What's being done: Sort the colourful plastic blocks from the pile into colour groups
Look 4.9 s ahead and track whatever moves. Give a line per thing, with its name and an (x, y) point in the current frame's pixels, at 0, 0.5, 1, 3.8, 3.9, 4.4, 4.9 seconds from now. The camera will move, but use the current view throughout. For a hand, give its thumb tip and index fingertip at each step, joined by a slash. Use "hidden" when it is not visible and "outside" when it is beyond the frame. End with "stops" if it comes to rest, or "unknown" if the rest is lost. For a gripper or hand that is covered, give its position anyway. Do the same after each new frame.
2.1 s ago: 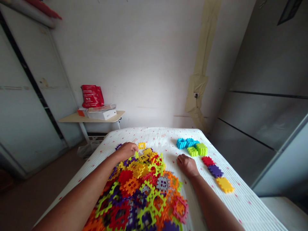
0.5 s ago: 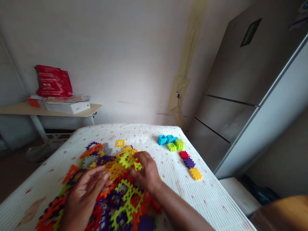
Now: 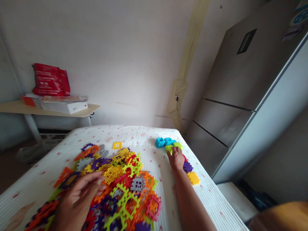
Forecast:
lime green triangle block: hidden hidden hidden (156, 157) (157, 154) (156, 153) (151, 153)
left hand: (102, 179)/(100, 174) (100, 180)/(99, 175) (115, 180)/(117, 168) unknown
right hand: (169, 151)/(171, 149) (169, 151)/(170, 149) (151, 158)/(150, 158) (159, 159)/(156, 157) (160, 156)/(158, 157) (159, 154)/(157, 156) (153, 154)/(152, 156)

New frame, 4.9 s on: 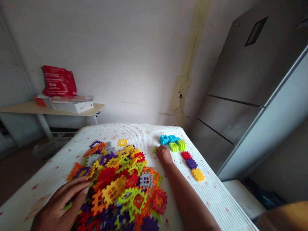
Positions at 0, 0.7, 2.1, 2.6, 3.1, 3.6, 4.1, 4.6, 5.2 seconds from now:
lime green triangle block: hidden hidden (134, 164) (156, 147) stops
lime green triangle block: hidden hidden (127, 196) (127, 196) (127, 196) (127, 196) (127, 196) (127, 195) (135, 178)
left hand: (84, 192)/(87, 184) (86, 191)/(89, 185) (91, 192)/(94, 187) (96, 192)/(98, 189) (96, 191)/(98, 189) (94, 192)/(96, 189) (103, 197)/(107, 187) (122, 191)/(124, 191) (135, 180)/(130, 176)
right hand: (157, 151)/(156, 153) (154, 151)/(153, 149) (140, 169)/(136, 161) (157, 149)/(154, 145) (155, 149)/(153, 146) (156, 151)/(152, 146) (160, 180)/(160, 177) (157, 179)/(157, 175) (134, 194)/(138, 174)

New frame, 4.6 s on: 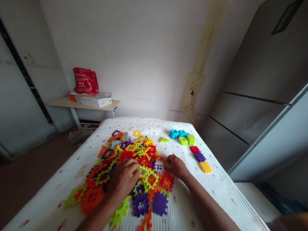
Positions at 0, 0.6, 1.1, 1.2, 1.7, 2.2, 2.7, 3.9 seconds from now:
lime green triangle block: (143, 171) (150, 159) (155, 153) (156, 152) (160, 148) (175, 143) (175, 143) (173, 141)
left hand: (139, 168)/(141, 168) (150, 160)/(145, 158) (145, 159)/(141, 155) (140, 160)/(137, 156) (134, 162)/(132, 160) (134, 162)/(131, 160) (123, 158)/(122, 157) (108, 176)/(111, 168)
right hand: (167, 166)/(167, 163) (149, 170)/(152, 156) (163, 157)/(162, 149) (169, 152)/(168, 147) (162, 154)/(159, 146) (172, 145)/(174, 143) (176, 147)/(174, 149) (125, 185)/(119, 163)

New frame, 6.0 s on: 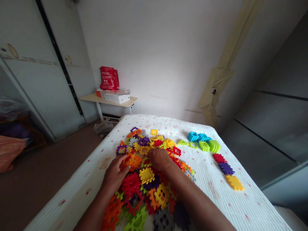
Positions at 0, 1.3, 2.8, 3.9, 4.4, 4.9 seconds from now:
pile of colourful plastic blocks: (147, 175) (149, 171) (149, 172) (147, 173) (147, 165) (147, 164)
left hand: (128, 164)/(127, 156) (132, 167)/(132, 165) unknown
right hand: (151, 158)/(147, 158) (165, 186)/(163, 168) outside/(168, 189) (186, 176)/(181, 170) outside/(128, 205) (150, 169)/(148, 165)

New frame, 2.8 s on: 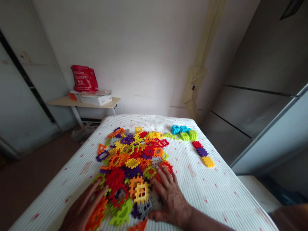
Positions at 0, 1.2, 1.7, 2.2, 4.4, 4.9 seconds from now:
pile of colourful plastic blocks: (132, 168) (130, 169) (130, 162) (131, 161) (134, 161) (134, 161)
right hand: (151, 221)/(151, 179) (166, 165)/(163, 160) outside/(111, 201) (133, 165)/(131, 161) (167, 160)/(171, 149) (163, 158)/(163, 150)

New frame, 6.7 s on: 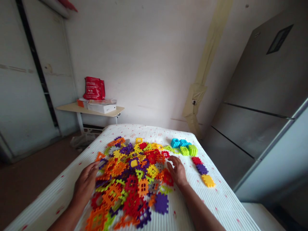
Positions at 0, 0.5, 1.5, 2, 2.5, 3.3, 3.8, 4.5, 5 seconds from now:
solid yellow square block: hidden hidden (151, 148) (151, 148) (151, 148) (151, 147) (150, 151) (152, 150) (148, 165)
left hand: (96, 166)/(98, 163) (95, 165)/(97, 163) (98, 165)/(99, 163) (98, 166)/(98, 163) (96, 166)/(96, 164) (96, 166)/(97, 164) (96, 165)/(97, 164) (97, 166)/(97, 164) (128, 167)/(129, 170)
right hand: (169, 162)/(167, 160) (159, 147)/(157, 145) (153, 156)/(153, 154) (159, 156)/(155, 155) unknown

